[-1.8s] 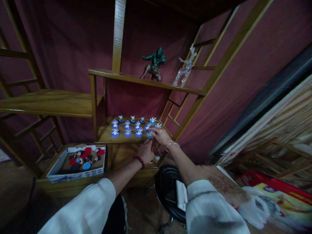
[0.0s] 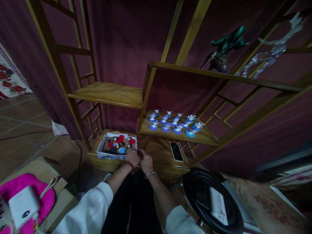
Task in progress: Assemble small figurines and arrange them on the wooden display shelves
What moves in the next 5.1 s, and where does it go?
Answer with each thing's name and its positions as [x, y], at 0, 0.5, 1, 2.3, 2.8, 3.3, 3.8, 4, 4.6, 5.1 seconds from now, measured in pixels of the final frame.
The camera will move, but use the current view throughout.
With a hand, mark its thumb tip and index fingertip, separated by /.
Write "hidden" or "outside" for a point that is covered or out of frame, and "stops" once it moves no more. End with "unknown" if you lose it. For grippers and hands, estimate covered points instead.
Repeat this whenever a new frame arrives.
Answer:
round light-blue figurine base: [121, 150] [121, 150] [121, 150] [124, 145] [122, 142] [119, 143] [111, 141] stops
left hand: [137, 155]/[139, 155] [125, 150]/[126, 150] unknown
right hand: [141, 155]/[137, 151] [129, 149]/[125, 147] [125, 152]/[124, 149] [123, 150]/[123, 143] [121, 146]/[121, 142] [118, 147]/[119, 143] [127, 147]/[125, 146] [127, 148]/[125, 148] [117, 146]/[114, 143] [116, 147]/[114, 145]

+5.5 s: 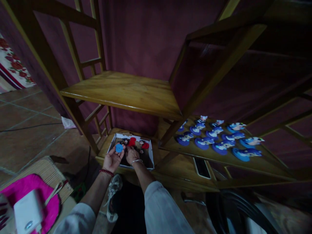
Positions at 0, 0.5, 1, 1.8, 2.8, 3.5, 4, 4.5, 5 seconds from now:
round light-blue figurine base: [119, 148] [119, 148] [120, 148] [124, 150] [143, 172] [157, 182] [155, 180] [153, 182] [149, 187]
small white and blue figurine: hidden hidden hidden hidden [149, 165] [163, 173] [163, 176] [161, 179] [156, 179]
left hand: [116, 148]/[119, 143] [116, 148]/[119, 143] [117, 148]/[119, 144] [122, 149]/[124, 147] [139, 171]/[141, 167] [154, 182]/[155, 179] [151, 180]/[153, 177] [147, 181]/[150, 178] [145, 185]/[150, 185]
right hand: [127, 153]/[126, 148] [127, 147]/[127, 147] [125, 149]/[126, 148] unknown

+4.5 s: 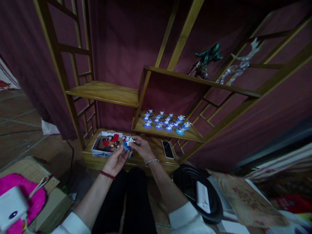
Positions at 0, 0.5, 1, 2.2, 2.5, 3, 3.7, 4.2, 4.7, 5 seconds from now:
left hand: [123, 146]/[124, 144] [121, 146]/[124, 145] [121, 146]/[124, 145] [122, 146]/[126, 144] [123, 146]/[126, 144] [125, 148]/[128, 146] [126, 150]/[128, 146] [127, 150]/[129, 148] stops

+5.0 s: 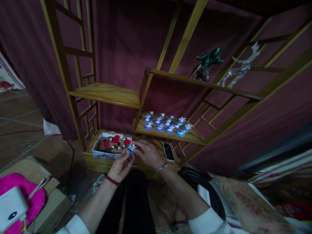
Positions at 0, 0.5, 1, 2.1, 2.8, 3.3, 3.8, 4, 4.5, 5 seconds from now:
round light-blue figurine base: [132, 151] [132, 153] [132, 149] [140, 150] [145, 154] [151, 156] [148, 156] [147, 155] [139, 151] [138, 152]
small white and blue figurine: [132, 148] [133, 150] [135, 146] [143, 145] [148, 149] [154, 152] [152, 152] [150, 151] [142, 147] [141, 146]
left hand: [130, 151]/[130, 150] [132, 154]/[132, 153] [131, 150]/[131, 148] [138, 151]/[137, 148] [143, 156]/[142, 154] [149, 157]/[148, 157] [149, 159]/[148, 154] [148, 159]/[147, 153] [141, 154]/[139, 149] [139, 153]/[137, 148]
right hand: [134, 150]/[129, 145] [135, 152]/[130, 148] [136, 150]/[133, 137] [143, 149]/[142, 144] [148, 154]/[147, 149] [154, 155]/[152, 150] [151, 156]/[150, 151] [149, 155]/[148, 150] [142, 151]/[142, 145] [140, 149]/[139, 144]

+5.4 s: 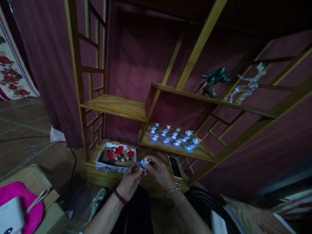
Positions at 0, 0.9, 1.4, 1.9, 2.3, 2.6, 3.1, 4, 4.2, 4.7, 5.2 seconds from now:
round light-blue figurine base: [143, 167] [151, 167] [162, 171] [172, 172] [175, 172] [181, 174] [193, 174] [219, 167] [218, 162] [209, 155] [203, 154]
small white and blue figurine: [146, 162] [154, 164] [164, 168] [174, 169] [177, 170] [182, 172] [194, 172] [221, 165] [220, 160] [211, 153] [205, 151]
left hand: [143, 169]/[142, 165] [150, 171]/[149, 166] [161, 174]/[159, 168] [172, 176]/[170, 171] [174, 174]/[173, 171] [177, 174]/[177, 170] [189, 175]/[189, 173] [222, 179]/[221, 168] [225, 175]/[224, 165] [220, 168]/[214, 156] [215, 167]/[206, 154]
right hand: [144, 165]/[143, 160] [153, 171]/[152, 159] [162, 176]/[160, 168] [172, 178]/[170, 169] [177, 178]/[174, 170] [182, 178]/[178, 170] [195, 180]/[190, 171] [219, 170]/[215, 164] [217, 165]/[214, 160] [208, 157]/[207, 153] [203, 156]/[202, 153]

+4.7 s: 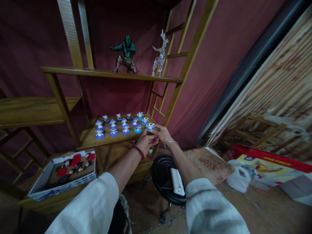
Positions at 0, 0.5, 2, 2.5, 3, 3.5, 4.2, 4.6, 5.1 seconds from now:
left hand: [156, 137]/[153, 128] [154, 138]/[150, 129] [153, 139]/[146, 129] [154, 139]/[145, 130] [154, 139]/[145, 130] [153, 140]/[145, 130] [153, 140]/[145, 130] [154, 142]/[148, 132] [153, 142]/[145, 132]

